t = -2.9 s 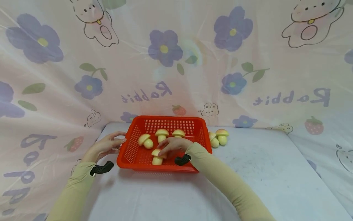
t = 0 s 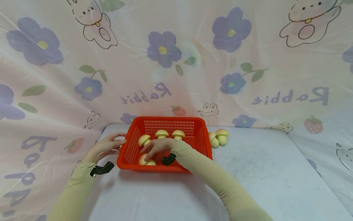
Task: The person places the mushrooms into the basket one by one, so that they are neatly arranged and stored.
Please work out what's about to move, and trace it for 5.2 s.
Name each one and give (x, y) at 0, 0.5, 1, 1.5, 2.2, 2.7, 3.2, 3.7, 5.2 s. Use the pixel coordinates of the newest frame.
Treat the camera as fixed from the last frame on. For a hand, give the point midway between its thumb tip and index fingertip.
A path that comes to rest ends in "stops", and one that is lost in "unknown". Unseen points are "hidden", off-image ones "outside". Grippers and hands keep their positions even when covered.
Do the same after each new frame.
right hand: (144, 158) (146, 158) (151, 155) (152, 158) (152, 153) (149, 153) (150, 153) (153, 151) (170, 133)

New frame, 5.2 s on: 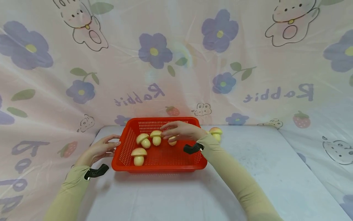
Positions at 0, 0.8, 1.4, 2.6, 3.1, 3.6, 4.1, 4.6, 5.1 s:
cream toy mushroom with pinkish cap: (216, 134) (216, 134) (216, 134) (216, 134) (215, 135) (220, 136) (226, 137) (222, 136) (209, 133)
right hand: (164, 133) (204, 120) (228, 127) (224, 129) (218, 129) (223, 131) (230, 132) (226, 129) (212, 126)

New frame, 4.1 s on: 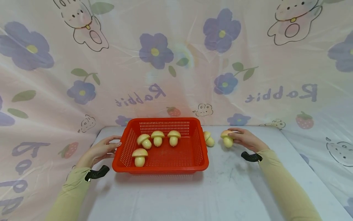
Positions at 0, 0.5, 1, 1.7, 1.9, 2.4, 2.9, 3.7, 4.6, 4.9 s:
cream toy mushroom with pinkish cap: (227, 138) (224, 136) (210, 133) (188, 134) (182, 134) (170, 138) (161, 144) (159, 152) (158, 156) (157, 157)
right hand: (231, 132) (227, 130) (213, 126) (189, 128) (182, 128) (170, 132) (161, 139) (159, 147) (158, 154) (158, 154)

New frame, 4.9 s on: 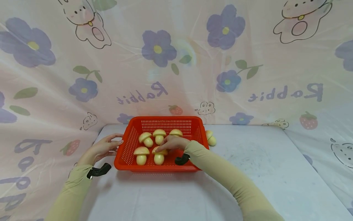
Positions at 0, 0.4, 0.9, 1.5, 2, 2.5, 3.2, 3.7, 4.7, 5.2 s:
right hand: (160, 153) (160, 151) (159, 152) (160, 149) (165, 134) (177, 124) (204, 116) (218, 119) (216, 129) (212, 131)

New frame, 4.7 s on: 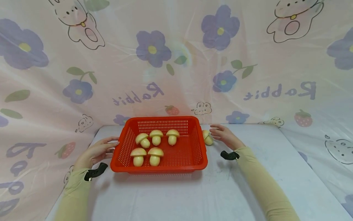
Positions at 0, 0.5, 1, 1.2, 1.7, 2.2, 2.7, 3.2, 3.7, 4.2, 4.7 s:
cream toy mushroom with pinkish cap: (207, 138) (207, 138) (207, 137) (207, 137) (208, 138) (211, 140) (216, 140) (219, 137) (210, 134) (200, 130) (189, 130)
right hand: (213, 129) (209, 131) (206, 134) (206, 134) (206, 134) (210, 137) (217, 136) (220, 133) (212, 129) (202, 125) (191, 125)

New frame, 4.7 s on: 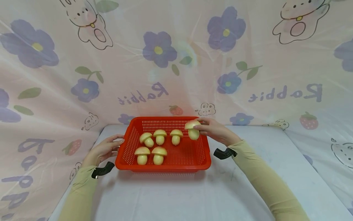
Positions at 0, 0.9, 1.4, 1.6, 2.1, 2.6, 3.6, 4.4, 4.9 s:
cream toy mushroom with pinkish cap: (193, 130) (177, 135) (177, 142) (177, 145) (176, 152) (176, 154) stops
right hand: (194, 125) (177, 132) (177, 140) (177, 142) (175, 148) (177, 150) (178, 152) (176, 150) (180, 140)

